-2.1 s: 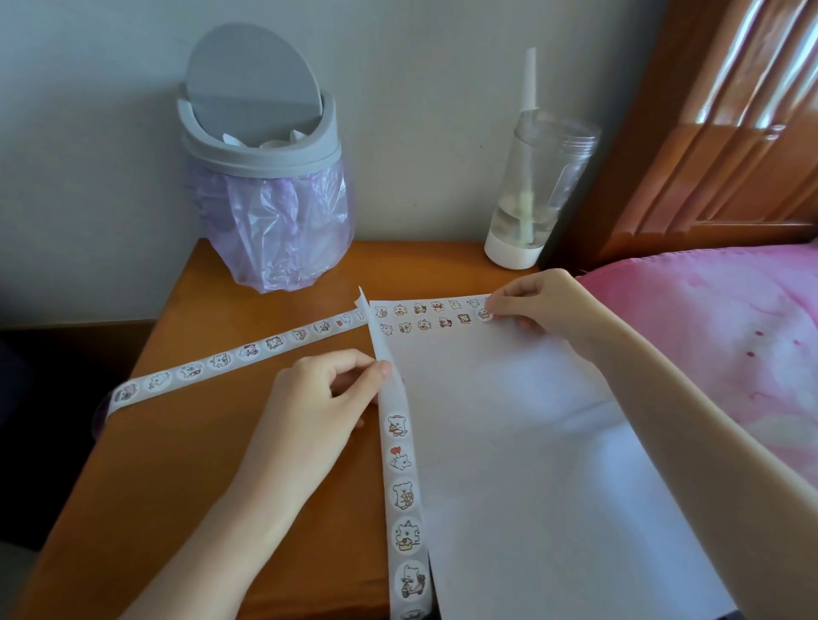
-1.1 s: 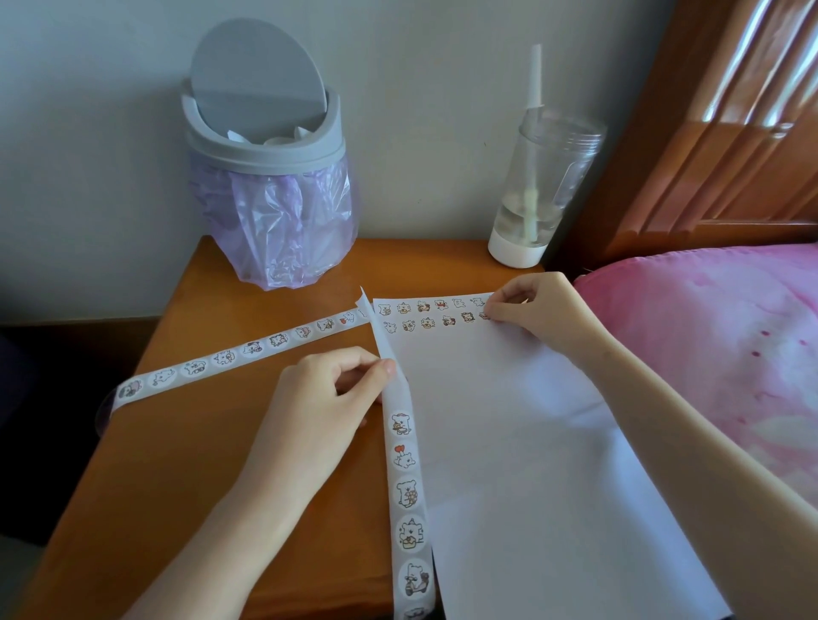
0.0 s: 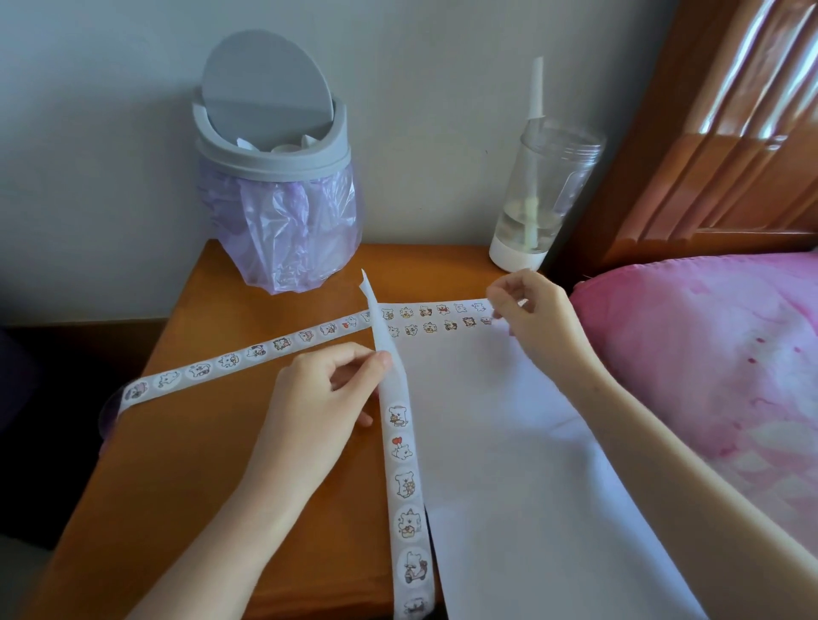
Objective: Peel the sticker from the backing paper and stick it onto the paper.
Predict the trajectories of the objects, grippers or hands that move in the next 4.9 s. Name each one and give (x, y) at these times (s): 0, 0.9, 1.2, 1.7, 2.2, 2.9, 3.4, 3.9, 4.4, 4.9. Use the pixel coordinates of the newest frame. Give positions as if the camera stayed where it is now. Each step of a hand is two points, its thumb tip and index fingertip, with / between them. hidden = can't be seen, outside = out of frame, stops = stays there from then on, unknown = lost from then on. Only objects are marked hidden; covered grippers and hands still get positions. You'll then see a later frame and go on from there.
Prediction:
round cartoon sticker: (397, 415) (401, 373) (405, 378) (426, 361) (513, 304) (505, 316) stops
round cartoon sticker with red heart: (400, 449) (408, 403) (407, 408) (407, 413) (408, 422) (408, 422) (406, 422) (406, 424) (406, 422) (390, 389)
round cartoon sticker: (405, 484) (413, 434) (411, 439) (409, 445) (409, 455) (409, 455) (408, 454) (409, 456) (409, 455) (394, 421)
round cartoon cat sticker: (408, 522) (418, 468) (416, 474) (413, 480) (412, 490) (411, 489) (411, 489) (410, 490) (410, 488) (399, 456)
round brown cartoon sticker: (414, 566) (423, 508) (421, 513) (419, 519) (415, 528) (414, 528) (413, 528) (412, 529) (413, 528) (402, 494)
round sticker of bear with red scarf: (415, 606) (424, 551) (424, 557) (422, 564) (416, 574) (415, 574) (414, 573) (414, 574) (414, 574) (406, 535)
left hand: (383, 352)/(399, 364) (387, 337)/(406, 366) (392, 349)/(412, 358) (392, 353)/(409, 369) (398, 364)/(413, 379) (399, 363)/(413, 381) (399, 363)/(413, 381) (397, 361)/(409, 381) (397, 364)/(409, 382) (374, 327)/(393, 349)
right hand: (489, 286)/(489, 293) (403, 370)/(405, 368) (406, 372)/(410, 371) (427, 363)/(431, 361) (515, 301)/(514, 301) (506, 310)/(505, 308) (504, 311)/(504, 309) (498, 306)/(510, 299) (509, 307)/(507, 304) (390, 379)/(409, 363)

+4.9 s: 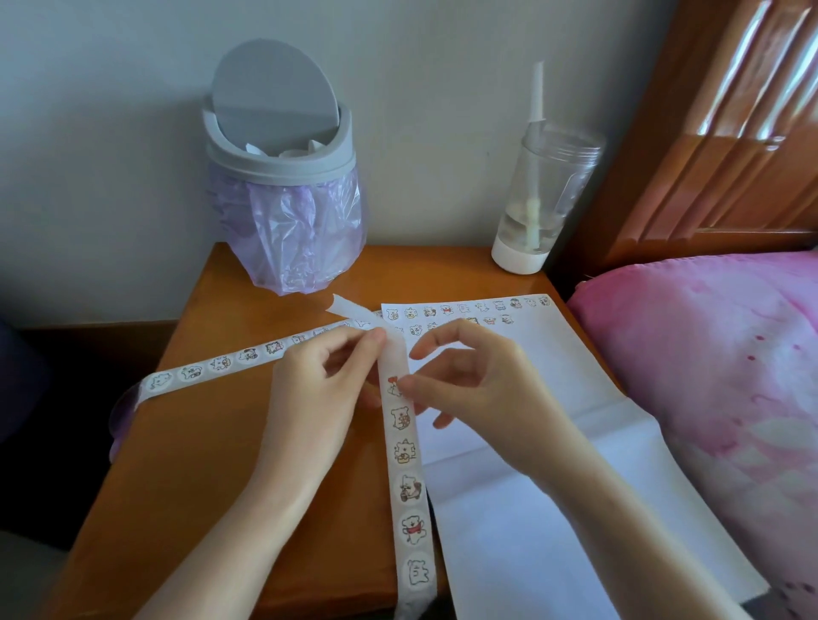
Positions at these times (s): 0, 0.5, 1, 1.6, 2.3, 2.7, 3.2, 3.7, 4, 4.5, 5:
long sticker backing strip: (403, 428) (418, 421) (416, 421) (418, 428) (417, 432) (417, 433) (417, 433) (417, 433) (417, 432) (402, 421) (414, 423)
round cartoon sticker with red heart: (396, 386) (413, 367) (411, 371) (523, 301) (527, 314) stops
round cartoon sticker: (400, 418) (415, 396) (415, 400) (418, 412) (416, 419) (415, 419) (416, 419) (416, 419) (415, 419) (398, 382) (406, 373)
round cartoon cat sticker: (405, 451) (418, 427) (418, 430) (418, 443) (416, 448) (415, 448) (416, 449) (416, 450) (415, 448) (401, 412) (409, 402)
round brown cartoon sticker: (409, 488) (422, 461) (421, 463) (418, 478) (417, 483) (417, 483) (417, 483) (417, 484) (415, 483) (406, 444) (414, 435)
round sticker of bear with red scarf: (413, 528) (424, 500) (424, 502) (418, 516) (416, 521) (416, 521) (415, 521) (415, 523) (414, 522) (410, 481) (418, 471)
left hand: (380, 326)/(399, 347) (396, 339)/(415, 357) (397, 343)/(413, 360) (403, 359)/(421, 375) (403, 363)/(416, 384) (403, 363)/(415, 382) (405, 364)/(417, 381) (405, 363)/(417, 383) (406, 363)/(416, 381) (378, 327)/(396, 344) (389, 328)/(407, 359)
right hand: (397, 377)/(414, 361) (416, 363)/(416, 359) (414, 368)/(416, 368) (524, 295)/(520, 300) (527, 304)/(526, 308) (524, 306)/(523, 309) (524, 307)/(524, 308) (521, 312)/(529, 305) (517, 308)/(529, 301) (405, 346)/(422, 346) (411, 363)/(411, 361)

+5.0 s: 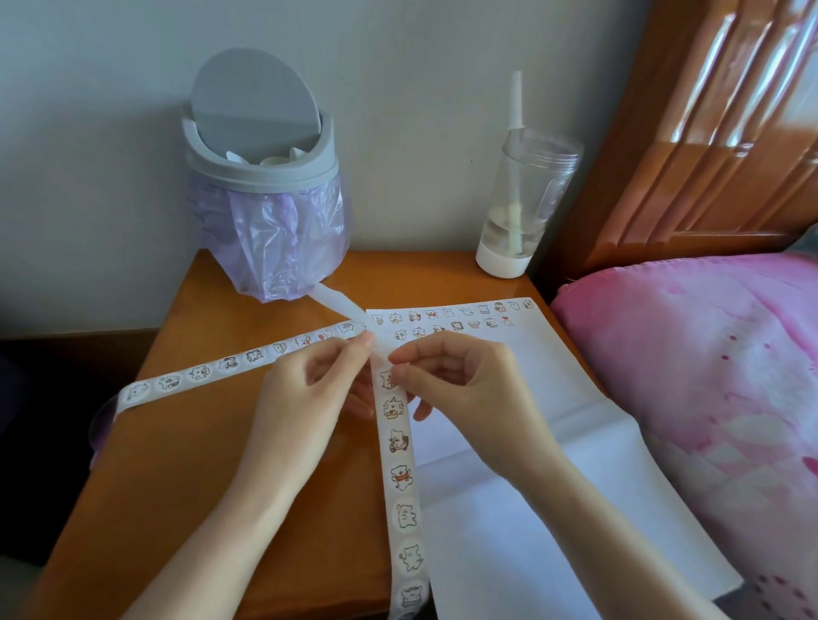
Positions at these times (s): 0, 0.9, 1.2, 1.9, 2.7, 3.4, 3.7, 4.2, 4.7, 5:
long sticker backing strip: (396, 428) (398, 431) (400, 439) (400, 440) (399, 440) (397, 440) (389, 428) (371, 427) (394, 427) (398, 425)
round cartoon sticker: (389, 378) (407, 363) (529, 301) (525, 316) (521, 318) stops
round cartoon cat sticker: (392, 408) (396, 410) (398, 423) (398, 424) (398, 425) (396, 425) (386, 398) (370, 386) (388, 377) (391, 375)
round brown cartoon sticker: (397, 441) (400, 441) (401, 454) (400, 456) (399, 456) (398, 457) (389, 430) (371, 418) (392, 408) (396, 403)
round sticker of bear with red scarf: (401, 477) (401, 476) (402, 490) (401, 491) (400, 491) (399, 492) (392, 464) (371, 453) (396, 438) (400, 433)
left hand: (371, 334)/(390, 365) (381, 351)/(395, 368) (386, 366)/(402, 383) (388, 368)/(397, 389) (388, 368)/(398, 391) (388, 366)/(395, 390) (369, 341)/(383, 348) (359, 329)/(372, 344) (370, 330)/(386, 365) (380, 342)/(393, 364)
right hand: (393, 369)/(393, 367) (409, 355)/(412, 360) (534, 292)/(531, 299) (529, 309)/(527, 314) (517, 314)/(523, 313) (526, 310)/(528, 302) (505, 294)/(500, 299) (379, 375)/(385, 366) (388, 382)/(390, 371) (394, 377)/(396, 369)

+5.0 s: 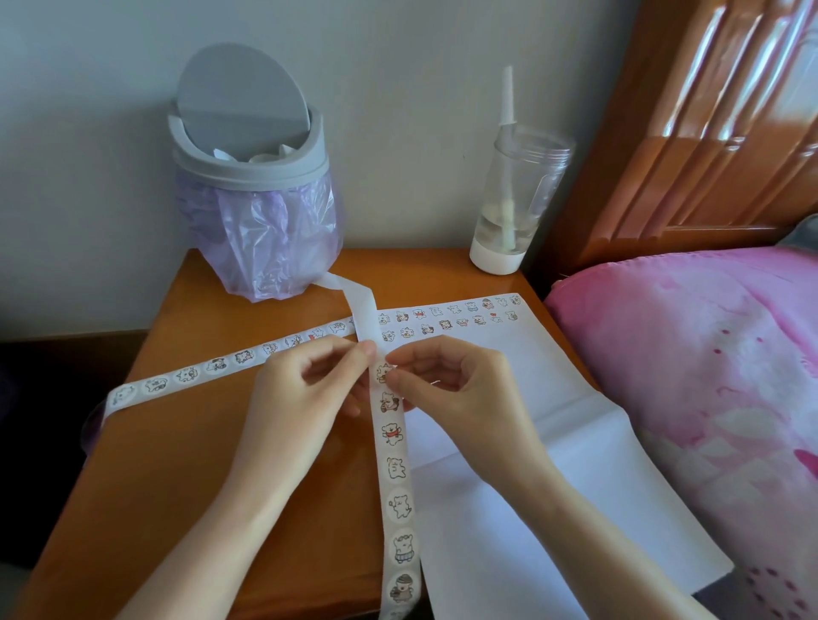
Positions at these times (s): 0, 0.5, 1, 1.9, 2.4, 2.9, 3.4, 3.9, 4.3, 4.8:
long sticker backing strip: (391, 424) (394, 425) (393, 424) (394, 435) (395, 437) (395, 438) (395, 439) (397, 438) (393, 433) (373, 429)
round cartoon cat sticker: (383, 373) (388, 377) (388, 375) (530, 309) (528, 312) (527, 313) (527, 312) (526, 312) (524, 313) (519, 314)
round brown cartoon sticker: (389, 401) (392, 406) (390, 404) (394, 428) (395, 428) (395, 428) (395, 430) (397, 431) (392, 421) (362, 384)
round sticker of bear with red scarf: (392, 432) (396, 437) (393, 436) (396, 460) (396, 459) (396, 460) (397, 462) (398, 462) (394, 452) (370, 415)
left hand: (372, 340)/(385, 362) (376, 346)/(388, 359) (369, 347)/(383, 363) (384, 367)/(393, 390) (385, 368)/(393, 390) (385, 367)/(393, 391) (387, 367)/(392, 391) (388, 368)/(394, 394) (376, 358)/(390, 374) (338, 324)/(355, 345)
right hand: (387, 375)/(388, 367) (391, 368)/(392, 368) (389, 366)/(393, 370) (529, 300)/(531, 307) (527, 301)/(527, 306) (524, 303)/(525, 305) (525, 299)/(532, 290) (518, 303)/(526, 299) (510, 268)/(501, 270) (359, 374)/(376, 364)

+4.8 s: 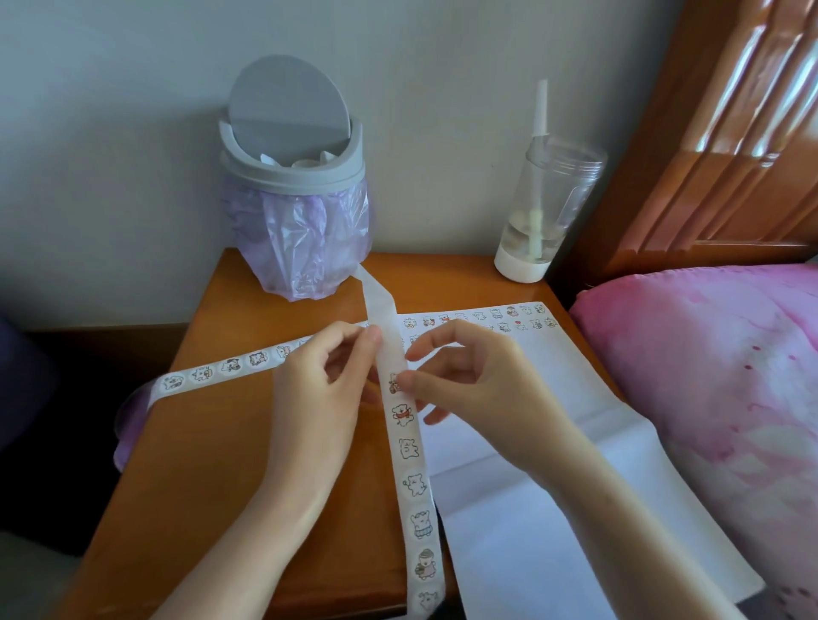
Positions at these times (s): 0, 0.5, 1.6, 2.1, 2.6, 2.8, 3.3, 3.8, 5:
round brown cartoon sticker: (396, 384) (401, 374) (409, 346) (405, 354) stops
left hand: (374, 325)/(390, 346) (395, 344)/(409, 364) (373, 361)/(387, 380) (380, 361)/(393, 379) (382, 361)/(396, 378) (381, 362)/(395, 378) (381, 362)/(392, 382) stops
right hand: (395, 374)/(411, 365) (403, 371)/(404, 365) (414, 343)/(413, 347) (408, 349)/(408, 352) (404, 353)/(406, 355) (403, 350)/(405, 352) (403, 350)/(405, 352) (401, 350)/(402, 352) (393, 350)/(415, 333)

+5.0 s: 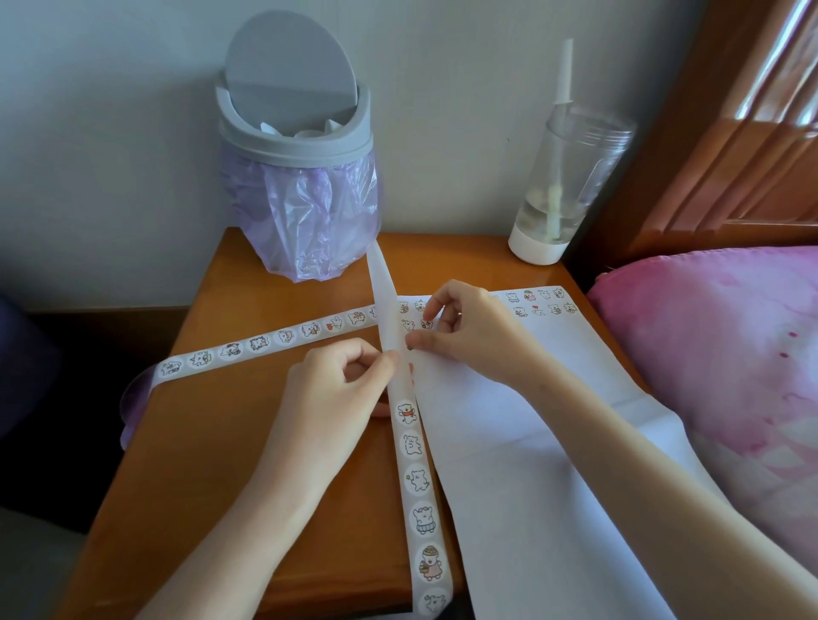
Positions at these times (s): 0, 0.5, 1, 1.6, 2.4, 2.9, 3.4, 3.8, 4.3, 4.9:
round sticker of bear with red scarf: (406, 413) (401, 404) (398, 368) (408, 366) (435, 338) stops
left hand: (394, 350)/(407, 371) (386, 341)/(399, 360) (374, 312)/(398, 346) (391, 340)/(404, 356) (392, 351)/(408, 367) stops
right hand: (402, 334)/(425, 316) (422, 314)/(427, 325) (403, 365)/(403, 357) (410, 360)/(411, 361) (435, 327)/(435, 330) (438, 331)/(435, 333) (436, 332)/(434, 333) (436, 331)/(434, 333) (425, 331)/(437, 327) (436, 311)/(438, 322)

